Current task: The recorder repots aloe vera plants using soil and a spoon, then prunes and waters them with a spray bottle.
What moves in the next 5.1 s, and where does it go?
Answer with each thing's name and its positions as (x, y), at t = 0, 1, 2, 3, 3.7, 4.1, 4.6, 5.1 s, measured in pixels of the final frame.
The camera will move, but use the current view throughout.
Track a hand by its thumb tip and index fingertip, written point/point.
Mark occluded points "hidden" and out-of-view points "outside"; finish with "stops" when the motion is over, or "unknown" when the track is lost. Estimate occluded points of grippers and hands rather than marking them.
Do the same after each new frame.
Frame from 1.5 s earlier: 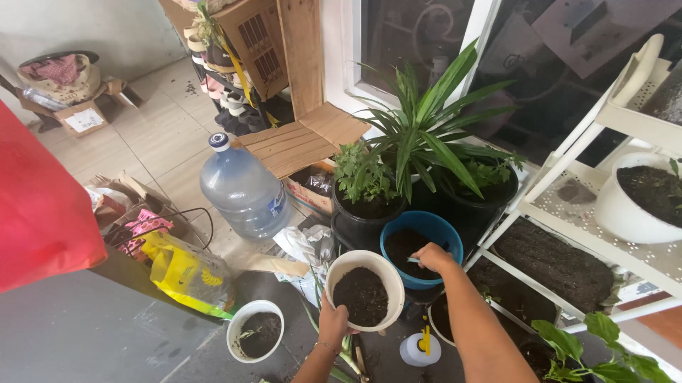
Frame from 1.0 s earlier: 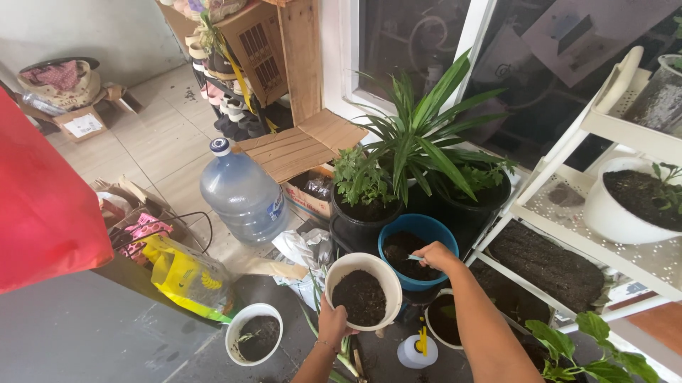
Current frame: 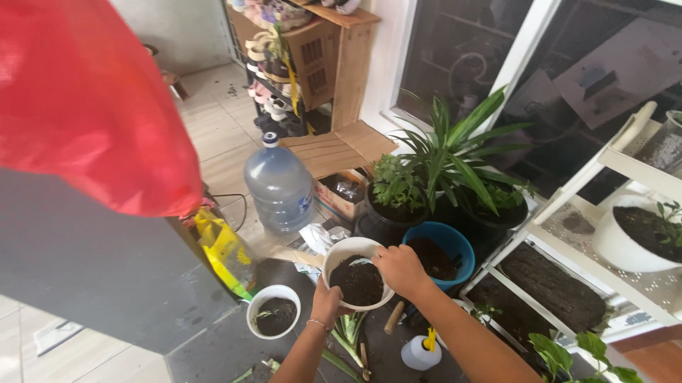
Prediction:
cream plastic pot with soil: (358, 273) (346, 270) (386, 276) (416, 266) (436, 255) (442, 253) stops
blue plastic bowl of soil: (438, 255) (438, 255) (438, 255) (491, 267) (518, 264) (519, 259) (421, 241) (318, 274)
light blue plastic spoon: (363, 261) (359, 265) (441, 258) (507, 261) (541, 261) (544, 256) (448, 232) (334, 262)
left hand: (339, 295)/(331, 270) (324, 291)/(318, 262) (362, 296)/(350, 270) (393, 288)/(382, 262) (419, 276)/(405, 253) (422, 265)/(411, 260) (386, 264)/(374, 258) (296, 307)/(285, 302)
right hand: (383, 267)/(378, 264) (377, 267)/(375, 270) (446, 269)/(450, 272) (520, 282)/(517, 280) (553, 285)/(549, 281) (558, 282)/(554, 273) (463, 252)/(456, 243) (354, 273)/(349, 264)

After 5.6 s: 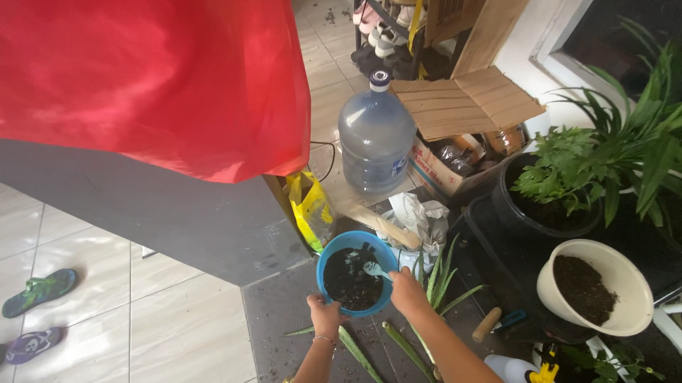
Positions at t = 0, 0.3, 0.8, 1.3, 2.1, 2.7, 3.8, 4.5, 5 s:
blue plastic bowl of soil: (357, 273) (351, 276) (341, 274) (350, 256) stops
light blue plastic spoon: (378, 271) (370, 275) (366, 279) (366, 279) (366, 279) (366, 279) hidden hidden hidden
aloe vera plant: (436, 298) (436, 298) (436, 298) (436, 298) (436, 298) (419, 308) (445, 224) (531, 200) (634, 234)
left hand: (338, 304)/(324, 296) (334, 304)/(320, 297) (326, 301)/(312, 296) (368, 281)/(350, 254) (406, 301)/(393, 276) (410, 328)/(375, 313) (459, 258)/(452, 244) (543, 249)/(531, 221) (605, 286)/(605, 248)
right hand: (397, 284)/(390, 274) (385, 288)/(380, 281) (397, 280)/(390, 272) (425, 276)/(426, 260) (432, 280)/(427, 276) (464, 287)/(458, 283) (637, 289)/(630, 281) (563, 283)/(591, 235) (670, 283)/(663, 266)

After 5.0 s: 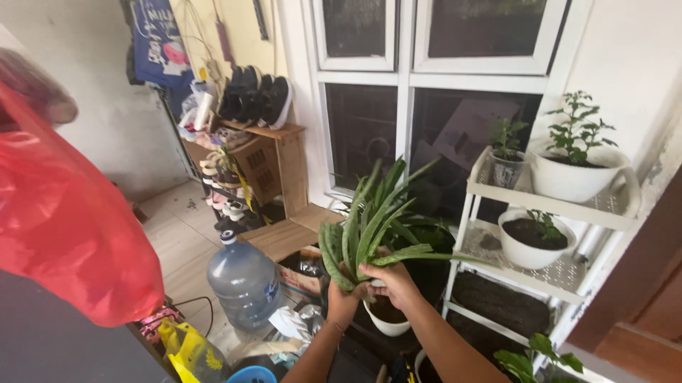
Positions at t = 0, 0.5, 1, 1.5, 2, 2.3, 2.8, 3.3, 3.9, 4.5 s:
aloe vera plant: (364, 253) (395, 264) (403, 264) (406, 284) (408, 285) (407, 284) (407, 281) (407, 281) (398, 291) (396, 282)
left hand: (366, 285)/(355, 266) (390, 301)/(385, 271) (388, 289)/(384, 278) (385, 297)/(382, 283) (394, 323)/(376, 298) (403, 324)/(380, 299) (404, 331)/(387, 305) (405, 329)/(386, 308) (406, 332)/(395, 318) (401, 322)/(378, 298)
right hand: (361, 265)/(365, 260) (399, 270)/(402, 266) (408, 268)/(411, 265) (403, 287)/(408, 284) (402, 283)/(406, 281) (402, 279)/(407, 278) (407, 276)/(411, 275) (405, 277)/(409, 276) (391, 282)/(394, 284) (393, 280)/(396, 280)

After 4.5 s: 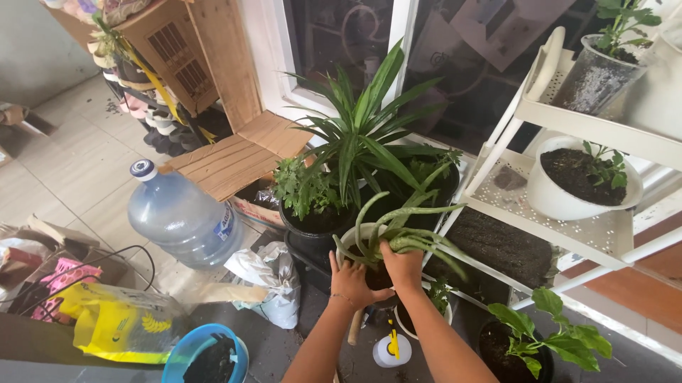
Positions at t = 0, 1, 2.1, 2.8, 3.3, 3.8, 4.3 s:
left hand: (394, 296)/(363, 257) (396, 290)/(371, 267) (378, 288)/(365, 253) (382, 306)/(371, 254) stops
right hand: (384, 241)/(388, 239) (395, 238)/(398, 237) (377, 247)/(391, 236) (377, 248)/(394, 225) (399, 264)/(397, 254) (387, 287)/(380, 271) (388, 276)/(384, 272)

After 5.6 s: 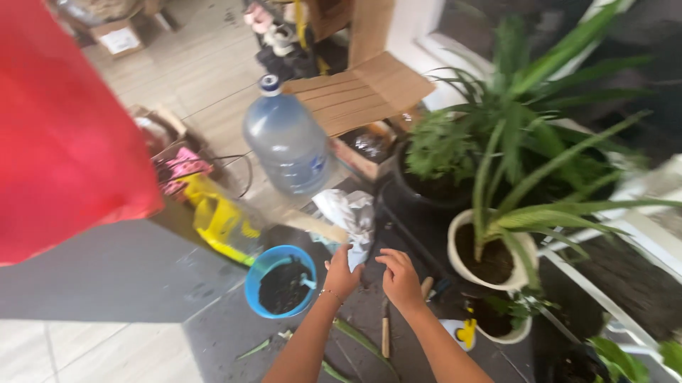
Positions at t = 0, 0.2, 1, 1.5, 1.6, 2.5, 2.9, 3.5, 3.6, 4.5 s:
blue plastic bowl of soil: (281, 282) (281, 282) (283, 283) (291, 278) (293, 272) (368, 231) (409, 229) (440, 237) (441, 235) (455, 241)
light blue plastic spoon: (308, 282) (307, 282) (304, 280) (312, 277) (315, 272) (398, 237) (435, 239) (432, 274) (430, 275) (480, 261)
left hand: (362, 267)/(351, 245) (331, 275)/(318, 255) (262, 307)/(255, 304) (261, 301)/(254, 291) (262, 295)/(253, 285) (332, 253)/(325, 237) (375, 249)/(363, 236) (418, 259)/(402, 248) (418, 257)/(403, 245) (445, 253)/(428, 246)
right hand: (389, 267)/(378, 259) (355, 269)/(345, 263) (309, 289)/(309, 277) (326, 285)/(320, 276) (330, 280)/(324, 271) (412, 249)/(415, 232) (453, 253)/(451, 245) (446, 284)/(445, 278) (447, 286)/(443, 282) (493, 282)/(488, 276)

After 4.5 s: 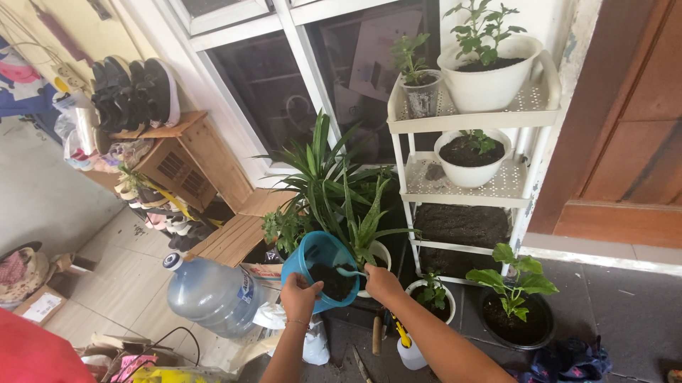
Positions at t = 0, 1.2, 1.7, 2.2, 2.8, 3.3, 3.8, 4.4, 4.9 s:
light blue plastic spoon: (351, 272) (353, 281) (348, 291) (350, 288) (357, 277) (345, 284) (363, 273) (357, 298) (353, 289)
left hand: (321, 283)/(308, 286) (333, 277)/(317, 277) (339, 276)/(322, 275) (341, 277)/(324, 276) (343, 280)/(326, 278) stops
right hand: (371, 279)/(368, 278) (379, 291)/(369, 275) (362, 295)/(361, 295) (375, 299)/(366, 283) (378, 294)/(378, 286) (357, 291)/(357, 287) (378, 285)/(377, 274) (359, 301)/(361, 301) (370, 300)/(365, 286)

